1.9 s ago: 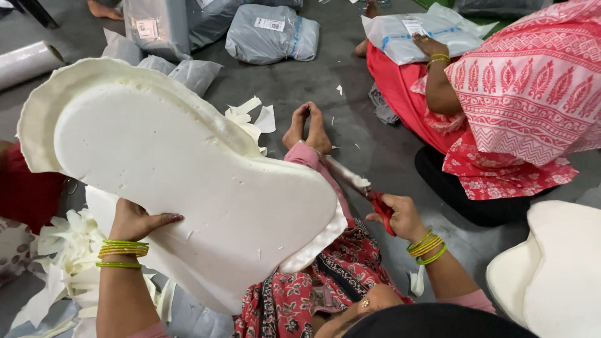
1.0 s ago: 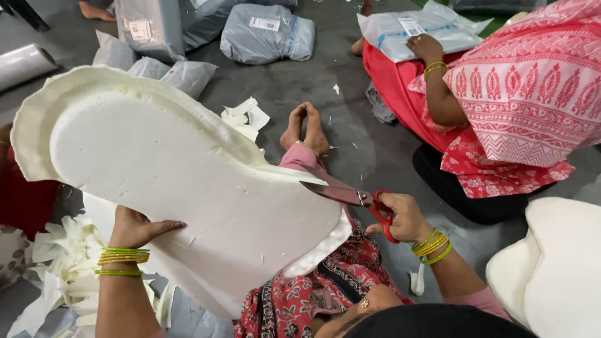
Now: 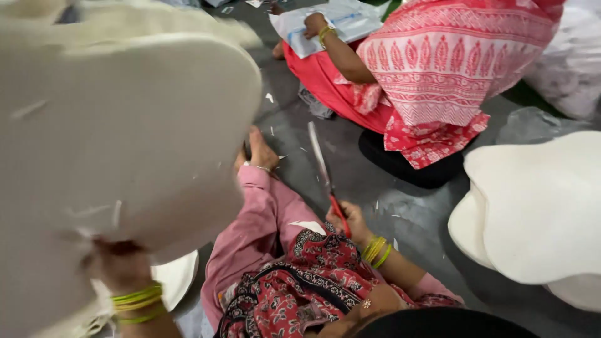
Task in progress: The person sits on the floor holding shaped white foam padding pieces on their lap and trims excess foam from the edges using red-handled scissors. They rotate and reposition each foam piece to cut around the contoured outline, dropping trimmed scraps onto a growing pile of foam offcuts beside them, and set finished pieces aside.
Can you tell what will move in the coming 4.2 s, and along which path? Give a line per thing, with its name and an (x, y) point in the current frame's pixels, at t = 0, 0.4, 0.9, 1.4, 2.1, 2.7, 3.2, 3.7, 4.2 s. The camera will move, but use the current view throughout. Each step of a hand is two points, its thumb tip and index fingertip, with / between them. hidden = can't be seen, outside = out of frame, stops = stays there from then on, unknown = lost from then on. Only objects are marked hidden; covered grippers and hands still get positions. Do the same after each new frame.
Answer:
white contoured foam pad: (113, 150) (204, 174) (182, 171) (116, 147) (250, 198) (232, 203) (225, 192) (186, 192) (186, 199)
red-handled scissors: (330, 188) (327, 202) (340, 176) (369, 164) (339, 155) (294, 153) (306, 160) (281, 189) (292, 178)
left hand: (90, 244)/(106, 244) (207, 222)/(217, 227) (186, 217)/(193, 212) (117, 189)/(124, 195) (231, 182)/(211, 176) (300, 251)/(299, 240) (270, 226)/(241, 206) (237, 218)/(176, 210) (213, 217)/(176, 216)
right hand: (327, 216)/(330, 213) (322, 220)/(323, 220) (332, 208)/(335, 204) (354, 196)/(360, 191) (338, 191)/(333, 180) (294, 184)/(297, 175) (303, 192)/(308, 178) (286, 218)/(291, 211) (302, 206)/(300, 181)

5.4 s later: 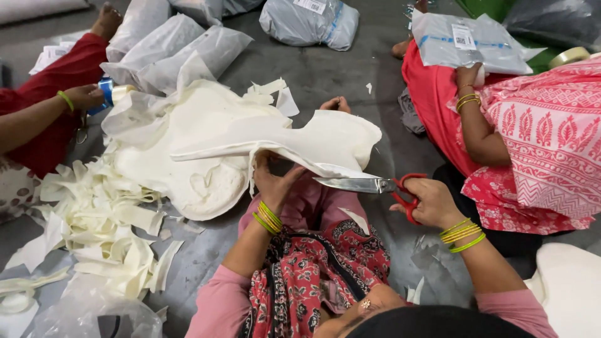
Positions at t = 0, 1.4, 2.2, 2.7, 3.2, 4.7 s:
white contoured foam pad: (296, 144) (312, 143) (317, 148) (317, 150) (322, 158) (324, 159)
red-handled scissors: (380, 186) (425, 192) (438, 200) (431, 198) (420, 199) (403, 200)
thin white foam strip: hidden (300, 148) (346, 158) (353, 165) (354, 168) (352, 163)
left hand: (303, 167)/(275, 149) (341, 169)/(317, 165) (362, 180)/(341, 172) (360, 188)/(347, 178) (347, 186)/(351, 162) (349, 191)/(351, 155)
right hand: (393, 210)/(402, 189) (442, 221)/(462, 211) (453, 230)/(476, 221) (445, 226)/(467, 216) (434, 232)/(454, 216) (423, 223)/(428, 215)

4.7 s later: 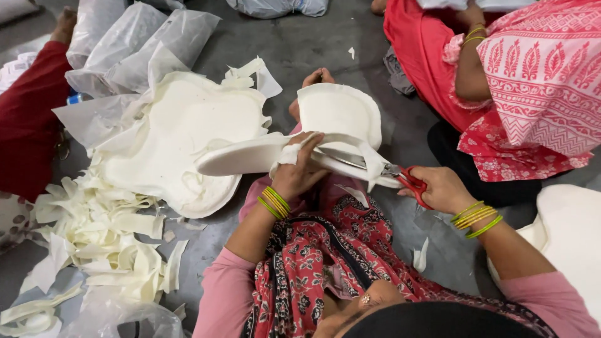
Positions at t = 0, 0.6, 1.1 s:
white contoured foam pad: (305, 141) (321, 167) (324, 172)
red-handled scissors: (387, 171) (414, 182) (415, 178)
left hand: (327, 171)/(320, 135) (139, 219)/(104, 203) (298, 145)/(294, 131)
right hand: (409, 191)/(413, 182) (405, 207)/(410, 204) (403, 204)/(412, 202)

